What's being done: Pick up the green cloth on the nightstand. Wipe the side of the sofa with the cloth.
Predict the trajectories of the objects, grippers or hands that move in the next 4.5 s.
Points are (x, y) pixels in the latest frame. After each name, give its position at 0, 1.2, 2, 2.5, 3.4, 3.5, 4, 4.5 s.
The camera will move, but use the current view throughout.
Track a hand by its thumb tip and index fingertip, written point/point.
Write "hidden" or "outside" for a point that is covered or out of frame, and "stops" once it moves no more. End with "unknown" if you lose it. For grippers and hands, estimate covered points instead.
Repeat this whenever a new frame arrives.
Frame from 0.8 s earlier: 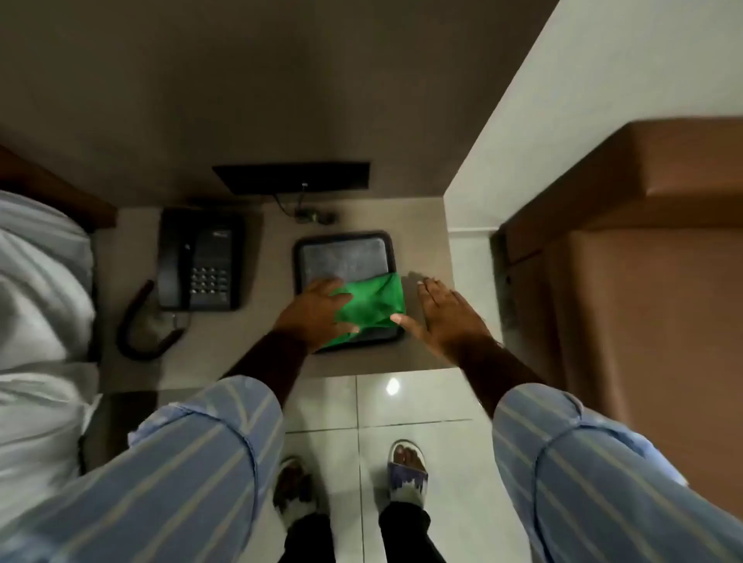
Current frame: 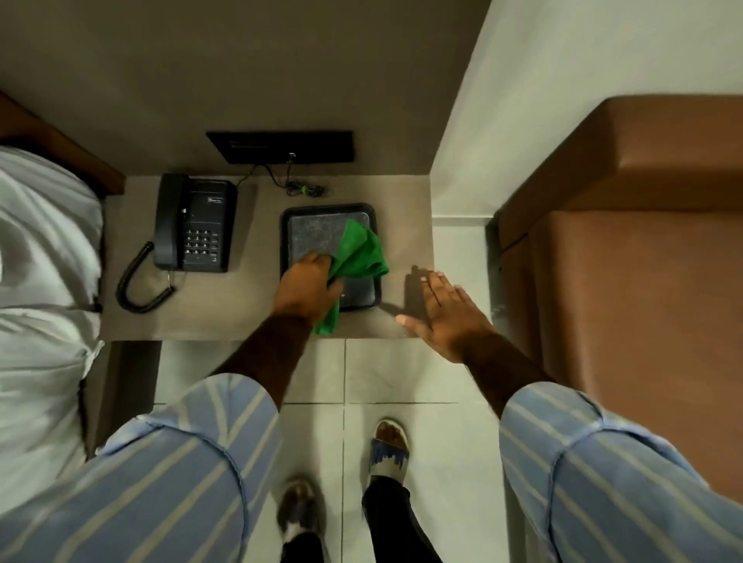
green cloth: (353, 260) (506, 511) (519, 481) (524, 526) (533, 560) outside outside (530, 469)
left hand: (344, 280)/(333, 273) (511, 519)/(504, 516) (527, 497)/(524, 495) (530, 547)/(530, 547) outside outside outside (543, 497)/(535, 485)
right hand: (399, 314)/(424, 272) (591, 518)/(630, 485) (590, 516)/(628, 485) (592, 518)/(628, 487) stops

